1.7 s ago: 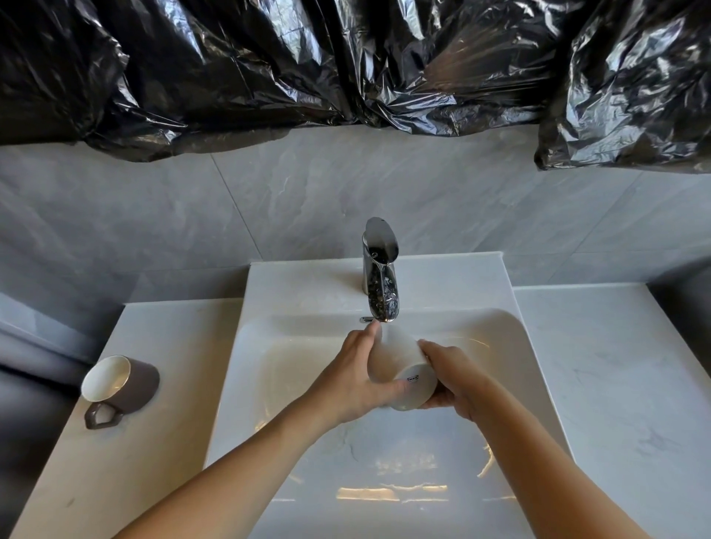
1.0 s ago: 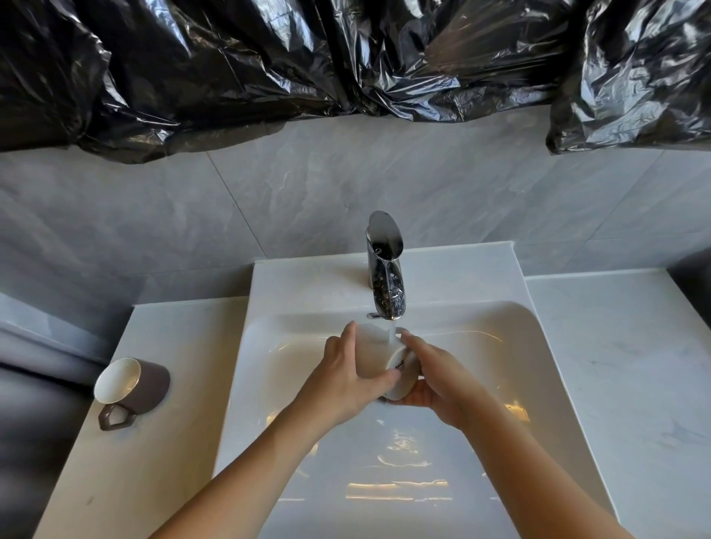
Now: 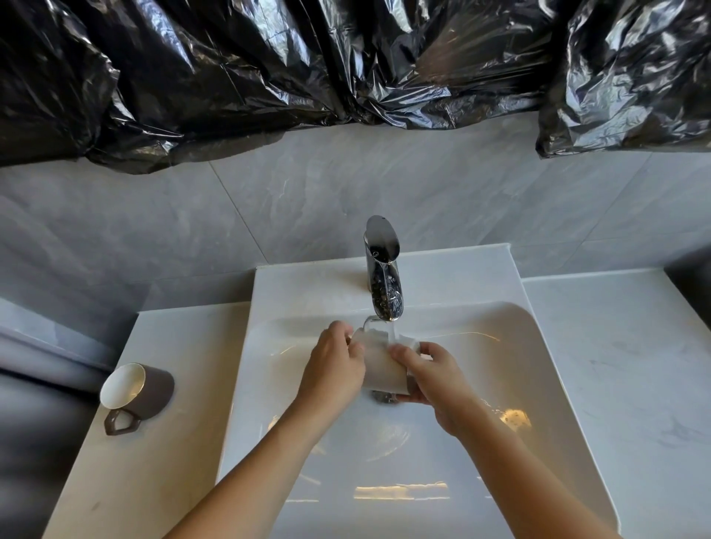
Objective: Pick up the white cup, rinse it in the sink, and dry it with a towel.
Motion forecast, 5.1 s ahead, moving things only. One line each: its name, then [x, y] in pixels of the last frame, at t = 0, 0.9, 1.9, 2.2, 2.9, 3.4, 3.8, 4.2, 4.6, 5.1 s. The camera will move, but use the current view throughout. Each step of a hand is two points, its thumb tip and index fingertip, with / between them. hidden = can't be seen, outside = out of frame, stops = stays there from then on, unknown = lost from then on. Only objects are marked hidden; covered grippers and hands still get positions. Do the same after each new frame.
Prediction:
white cup: [384, 361] [399, 354] [391, 360] [389, 360] [391, 351] [387, 339] [391, 350] [394, 350] [396, 363] [389, 409]
left hand: [357, 338]/[353, 335] [390, 343]/[368, 363] [381, 396]/[381, 349] [386, 398]/[380, 348] [406, 386]/[391, 336] [416, 363]/[384, 328] [377, 346]/[360, 288] [376, 299]/[386, 237] [383, 313]/[389, 250] [400, 444]/[379, 363]
right hand: [390, 349]/[399, 352] [395, 372]/[413, 332] [389, 380]/[405, 331] [386, 382]/[409, 326] [410, 340]/[400, 316] [421, 358]/[421, 379] [418, 355]/[428, 380] [411, 355]/[417, 382] [413, 358]/[428, 391] [415, 418]/[437, 450]

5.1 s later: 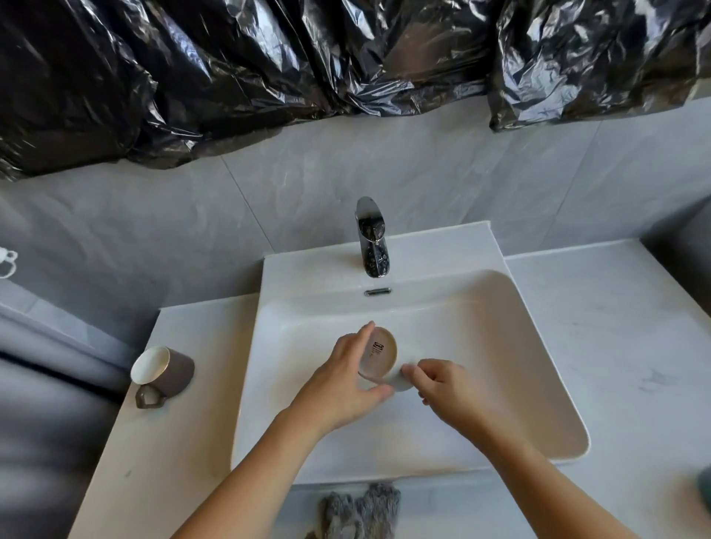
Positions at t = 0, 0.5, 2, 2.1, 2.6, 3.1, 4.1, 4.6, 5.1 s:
white cup: [383, 358] [394, 373] [382, 409] [381, 408] [377, 402] [366, 430] [371, 398] [399, 393] [417, 398]
gray fluffy towel: [361, 513] [361, 513] [361, 513] [361, 513] [361, 513] [362, 521] [348, 443] [364, 447] [369, 459]
left hand: [393, 384]/[373, 319] [397, 407]/[373, 352] [393, 433]/[365, 365] [393, 433]/[362, 362] [390, 430]/[362, 379] outside/[354, 533] [357, 426]/[369, 409] [372, 420]/[389, 402] [411, 458]/[405, 431]
right hand: [406, 365]/[428, 393] [405, 390]/[419, 404] [413, 402]/[410, 414] [409, 400]/[409, 416] [403, 413]/[414, 435] [390, 431]/[416, 456] [402, 416]/[405, 424] [410, 428]/[421, 367] [428, 415]/[423, 383]

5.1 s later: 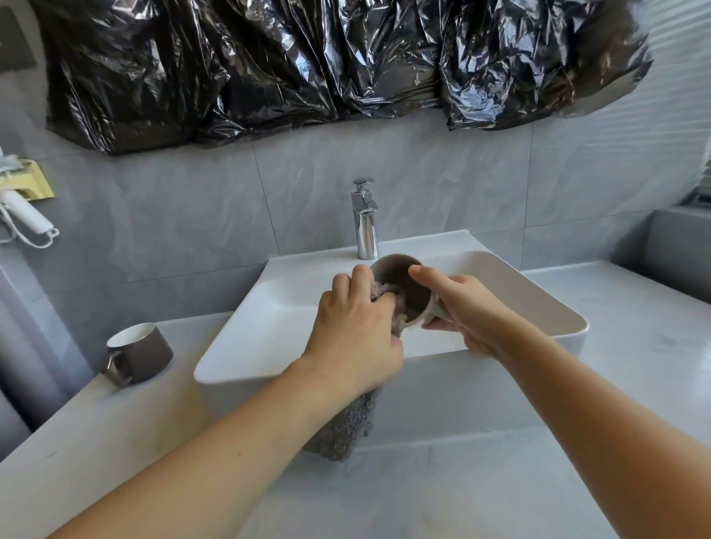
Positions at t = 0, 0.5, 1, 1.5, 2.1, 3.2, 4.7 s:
white cup: [402, 289] [417, 283] [397, 276] [409, 295] [423, 289] [430, 277] [427, 284]
gray fluffy towel: [353, 406] [375, 374] [372, 371] [373, 375] [394, 373] [416, 336] [411, 347]
left hand: [396, 327]/[390, 307] [392, 341]/[386, 305] [401, 323]/[399, 309] [404, 326]/[421, 306] [422, 324]/[438, 312] [408, 311]/[418, 312] [439, 325]/[423, 318]
right hand: [410, 270]/[411, 300] [415, 261]/[416, 295] [404, 272]/[420, 296] [410, 272]/[420, 289] [425, 268]/[433, 285] [434, 256]/[432, 274] [425, 264]/[436, 277]

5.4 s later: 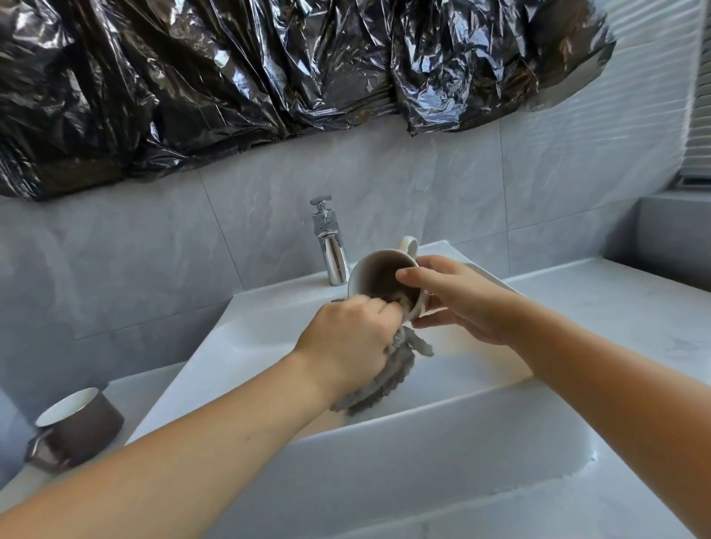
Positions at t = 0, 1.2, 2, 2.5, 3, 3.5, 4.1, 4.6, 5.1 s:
white cup: [388, 284] [395, 304] [388, 292] [396, 311] [396, 304] [320, 326] [319, 336] [304, 311] [305, 316]
gray fluffy towel: [383, 369] [386, 387] [375, 377] [366, 389] [365, 375] [237, 429] [269, 420] [277, 399] [286, 401]
left hand: [378, 334]/[387, 328] [413, 353]/[412, 331] [380, 330]/[392, 322] [361, 369]/[391, 336] [357, 350]/[387, 332] [225, 346]/[217, 339] [241, 363]/[258, 328] [241, 335]/[247, 333] [252, 348]/[251, 361]
right hand: [396, 276]/[394, 276] [394, 291]/[405, 291] [396, 276]/[392, 287] [395, 289]/[410, 281] [403, 282]/[403, 300] [335, 303]/[332, 318] [327, 305]/[326, 323] [315, 325]/[312, 323] [304, 329]/[320, 311]

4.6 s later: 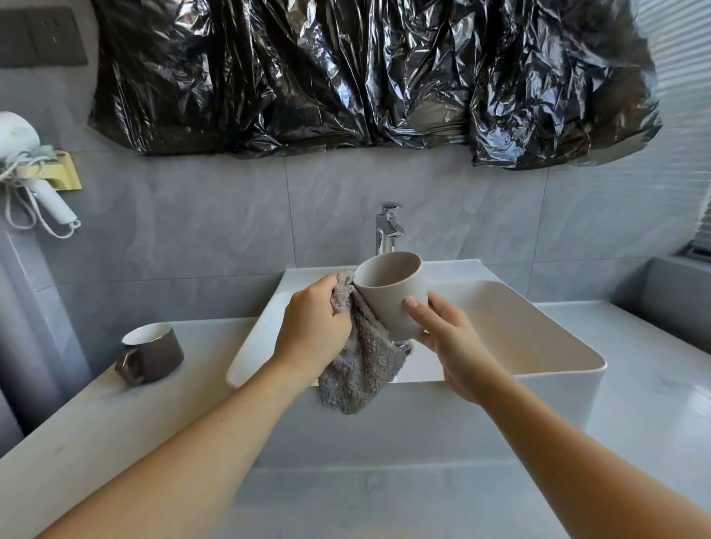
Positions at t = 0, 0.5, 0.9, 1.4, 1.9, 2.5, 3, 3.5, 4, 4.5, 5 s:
white cup: [393, 292] [393, 296] [400, 295] [412, 299] [413, 306] [438, 294] [455, 286] [450, 288] [457, 282] [464, 287] [454, 295]
gray fluffy towel: [360, 353] [363, 357] [372, 354] [375, 365] [359, 370] [394, 375] [420, 365] [414, 350] [436, 357] [438, 369] [393, 353]
left hand: [338, 300]/[345, 300] [340, 313]/[343, 322] [355, 301]/[357, 303] [360, 347]/[372, 301] [351, 302]/[368, 305] [394, 294]/[396, 291] [419, 304]/[419, 279] [417, 285]/[413, 283] [425, 294]/[428, 263] [437, 313]/[453, 279] [396, 289]/[428, 249]
right hand: [406, 303]/[393, 302] [400, 304]/[398, 295] [400, 299]/[396, 309] [405, 293]/[399, 311] [411, 289]/[420, 290] [428, 299]/[435, 274] [448, 289]/[468, 264] [441, 292]/[455, 269] [455, 285]/[450, 290] [471, 281]/[446, 292] [461, 284]/[454, 289]

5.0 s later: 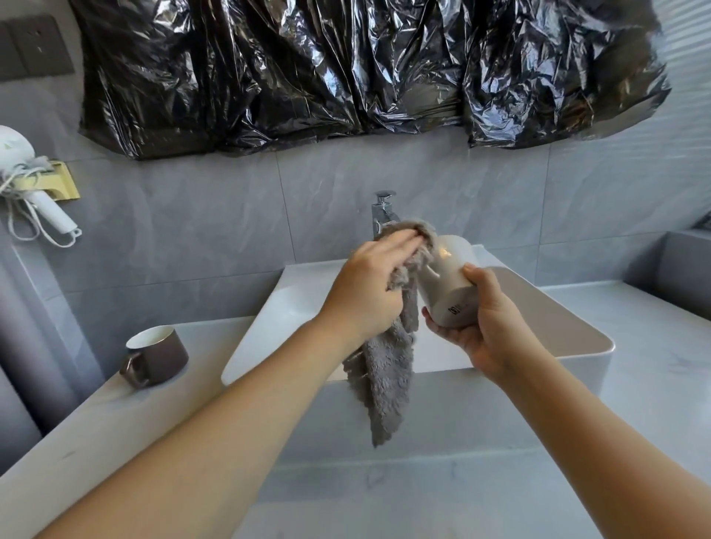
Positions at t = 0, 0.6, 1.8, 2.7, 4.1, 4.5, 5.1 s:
white cup: [450, 282] [444, 287] [436, 293] [441, 287] [407, 321] [403, 307] [410, 313]
gray fluffy towel: [388, 345] [373, 350] [374, 340] [381, 315] [351, 320] [357, 296] [391, 300]
left hand: [388, 279]/[418, 236] [396, 273]/[414, 281] [372, 276]/[396, 255] [392, 271]/[394, 275] [399, 290]/[384, 281] [376, 295]/[365, 281] [402, 343]/[380, 274]
right hand: [456, 270]/[449, 275] [442, 276]/[434, 278] [440, 276]/[431, 288] [421, 293]/[447, 272] [414, 280]/[425, 293] [425, 278]/[430, 292] [424, 286]/[422, 297]

